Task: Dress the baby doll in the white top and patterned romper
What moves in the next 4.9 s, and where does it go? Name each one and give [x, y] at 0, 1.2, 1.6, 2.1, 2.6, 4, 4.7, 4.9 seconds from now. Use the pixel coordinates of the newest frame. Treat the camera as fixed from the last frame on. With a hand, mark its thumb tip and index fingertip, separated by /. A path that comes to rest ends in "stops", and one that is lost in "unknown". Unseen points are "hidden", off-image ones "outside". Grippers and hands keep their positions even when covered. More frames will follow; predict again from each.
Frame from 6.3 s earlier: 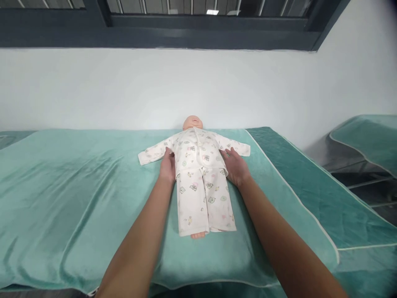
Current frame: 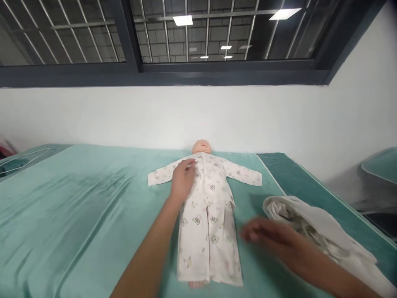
left hand: [194, 165]/[197, 163] [200, 155]/[206, 153] [201, 156]/[205, 154] [201, 156]/[205, 153] [202, 160]/[206, 160] [203, 162]/[205, 163] stops

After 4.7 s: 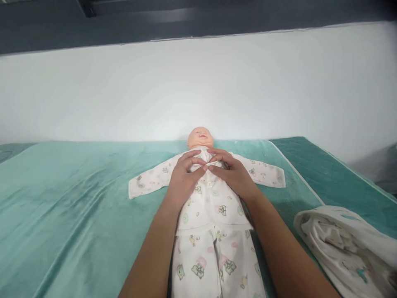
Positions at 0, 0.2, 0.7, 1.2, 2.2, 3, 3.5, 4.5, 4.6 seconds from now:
left hand: [206, 166]/[207, 167] [207, 168]/[207, 168] [206, 168]/[207, 168] [204, 167]/[206, 168] [201, 166]/[209, 165] [210, 183]/[208, 187] [206, 181]/[206, 184] [205, 177]/[202, 187] [206, 178]/[200, 188]
right hand: [210, 167]/[210, 165] [209, 167]/[210, 165] [211, 164]/[210, 164] [212, 163]/[211, 166] [212, 165]/[213, 170] [219, 157]/[218, 161] [207, 168]/[207, 176] [211, 171]/[212, 169] [210, 171]/[210, 170]

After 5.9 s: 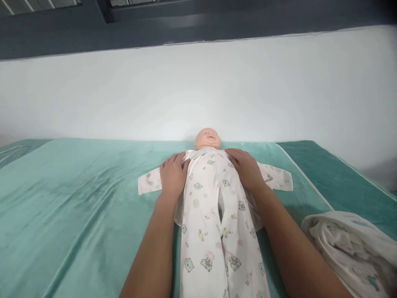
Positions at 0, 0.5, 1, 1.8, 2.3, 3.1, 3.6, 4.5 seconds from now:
baby doll: [212, 184] [212, 184] [210, 183] [221, 184] [230, 183] [212, 182] stops
patterned button-up baby top: [216, 184] [218, 186] [215, 184] [194, 191] [193, 190] [218, 187] [219, 186] [232, 185]
left hand: [187, 161]/[186, 155] [172, 161]/[175, 159] [169, 163]/[172, 162] [165, 160]/[168, 166] [159, 170]/[164, 163] [168, 170]/[171, 169] [177, 168]/[182, 158] [239, 167]/[239, 166]
right hand: [233, 159]/[224, 153] [237, 156]/[229, 155] [186, 166]/[182, 164] [185, 166]/[188, 164] [192, 158]/[197, 157] [223, 155]/[217, 151] [254, 164]/[248, 157] [253, 161]/[249, 161]

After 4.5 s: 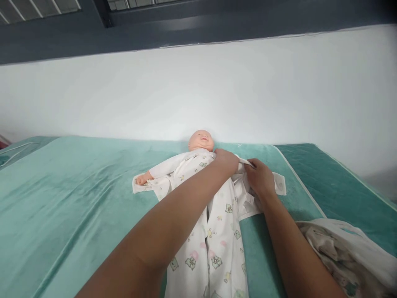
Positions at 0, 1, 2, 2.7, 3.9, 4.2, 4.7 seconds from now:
baby doll: [203, 182] [195, 185] [198, 183] stops
patterned button-up baby top: [226, 187] [230, 189] [210, 186] stops
patterned baby pants: [208, 232] [208, 232] [197, 223] [198, 244] [197, 286] [197, 293] outside
left hand: [232, 170]/[233, 168] [220, 166]/[224, 162] [182, 161]/[180, 160] [191, 164]/[187, 160] [175, 196]/[172, 197] [175, 204]/[170, 208] [175, 218]/[167, 226]
right hand: [247, 164]/[243, 164] [268, 168]/[268, 156] [208, 168]/[206, 160] [204, 172]/[209, 163] [216, 210]/[222, 197] [213, 209]/[226, 212] [220, 212]/[223, 216]

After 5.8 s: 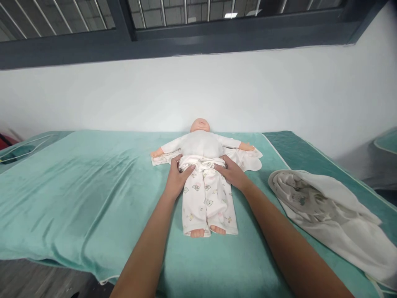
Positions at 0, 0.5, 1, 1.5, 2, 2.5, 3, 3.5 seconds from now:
left hand: [193, 166]/[184, 156] [194, 167]/[188, 163] [194, 166]/[188, 167] [193, 168]/[185, 174] [193, 169]/[184, 174] [193, 183]/[183, 185] [202, 194]/[190, 171] [202, 192]/[192, 171]
right hand: [214, 165]/[217, 165] [214, 163]/[228, 172] [214, 166]/[224, 173] [214, 168]/[223, 174] [214, 167]/[223, 174] [217, 168]/[223, 173] [217, 167]/[224, 172] [220, 184]/[233, 194]

